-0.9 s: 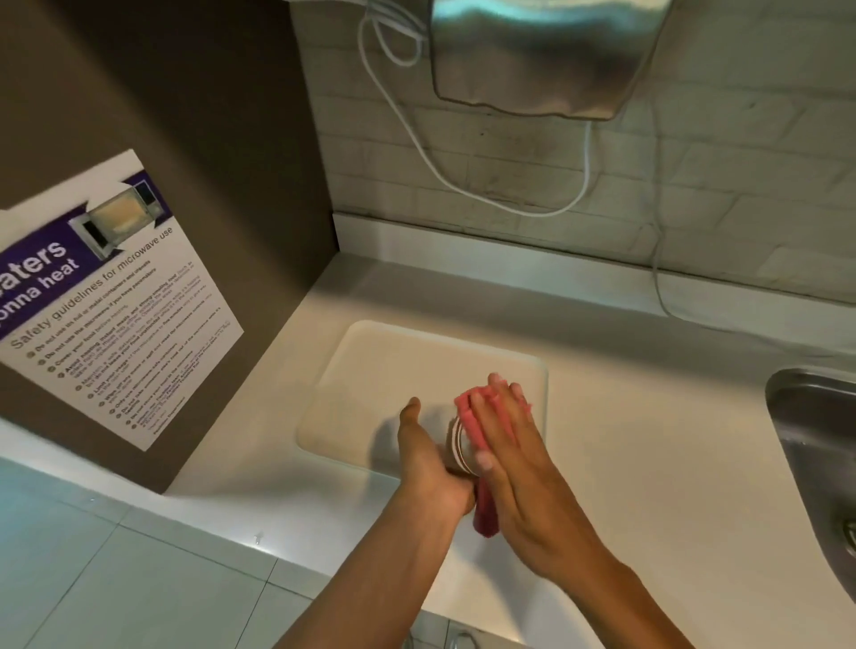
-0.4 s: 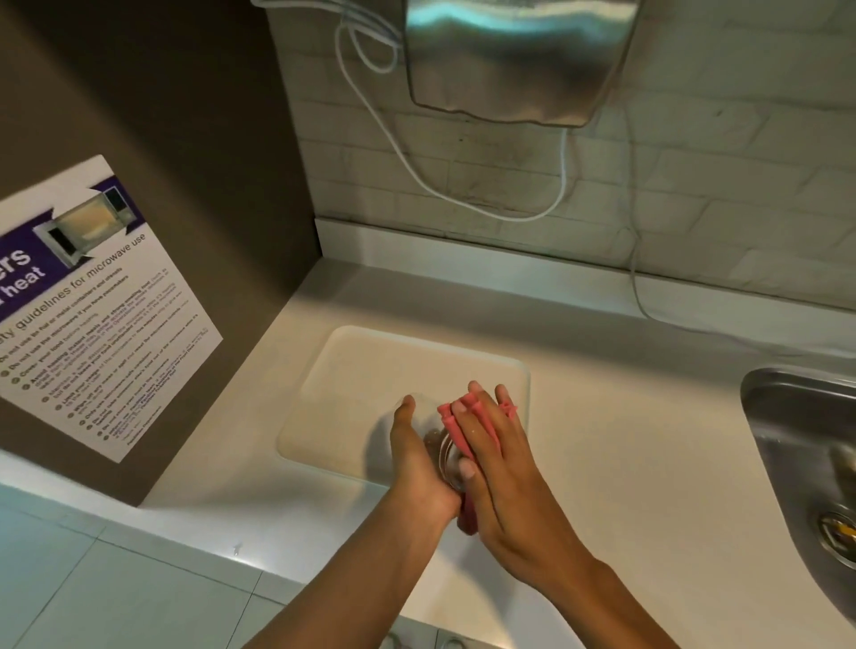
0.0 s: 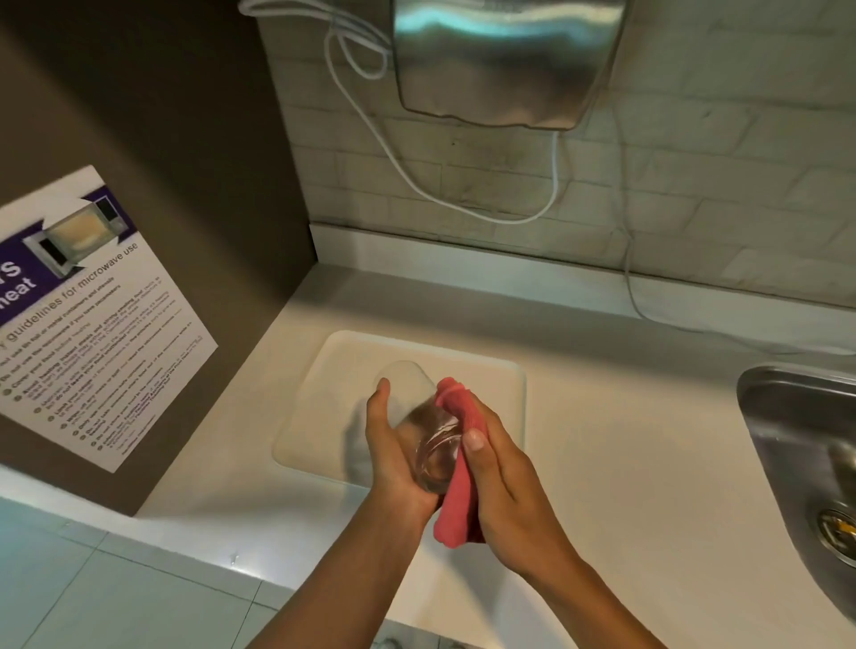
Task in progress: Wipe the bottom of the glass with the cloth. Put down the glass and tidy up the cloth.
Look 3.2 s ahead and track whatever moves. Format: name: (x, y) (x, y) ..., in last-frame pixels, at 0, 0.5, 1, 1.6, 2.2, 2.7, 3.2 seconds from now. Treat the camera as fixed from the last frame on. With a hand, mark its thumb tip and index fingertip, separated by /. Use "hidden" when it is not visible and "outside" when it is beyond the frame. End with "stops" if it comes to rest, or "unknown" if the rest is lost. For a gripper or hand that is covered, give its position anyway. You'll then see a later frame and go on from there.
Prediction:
clear drinking glass: (421, 426) (406, 389) (448, 404) (457, 410) stops
pink cloth: (459, 462) (510, 455) (554, 478) (584, 498) (571, 495) (544, 497) (557, 533)
left hand: (392, 379)/(454, 396) (406, 346)/(408, 350) (480, 414)/(435, 379) (419, 425)/(405, 403) (558, 457)/(574, 452) (547, 471)/(544, 451) (534, 497)/(536, 497)
right hand: (465, 428)/(451, 384) (531, 410)/(499, 383) (553, 471)/(516, 436) (591, 492)/(532, 419) (583, 510)/(533, 441) (563, 476)/(563, 457) (582, 501)/(576, 499)

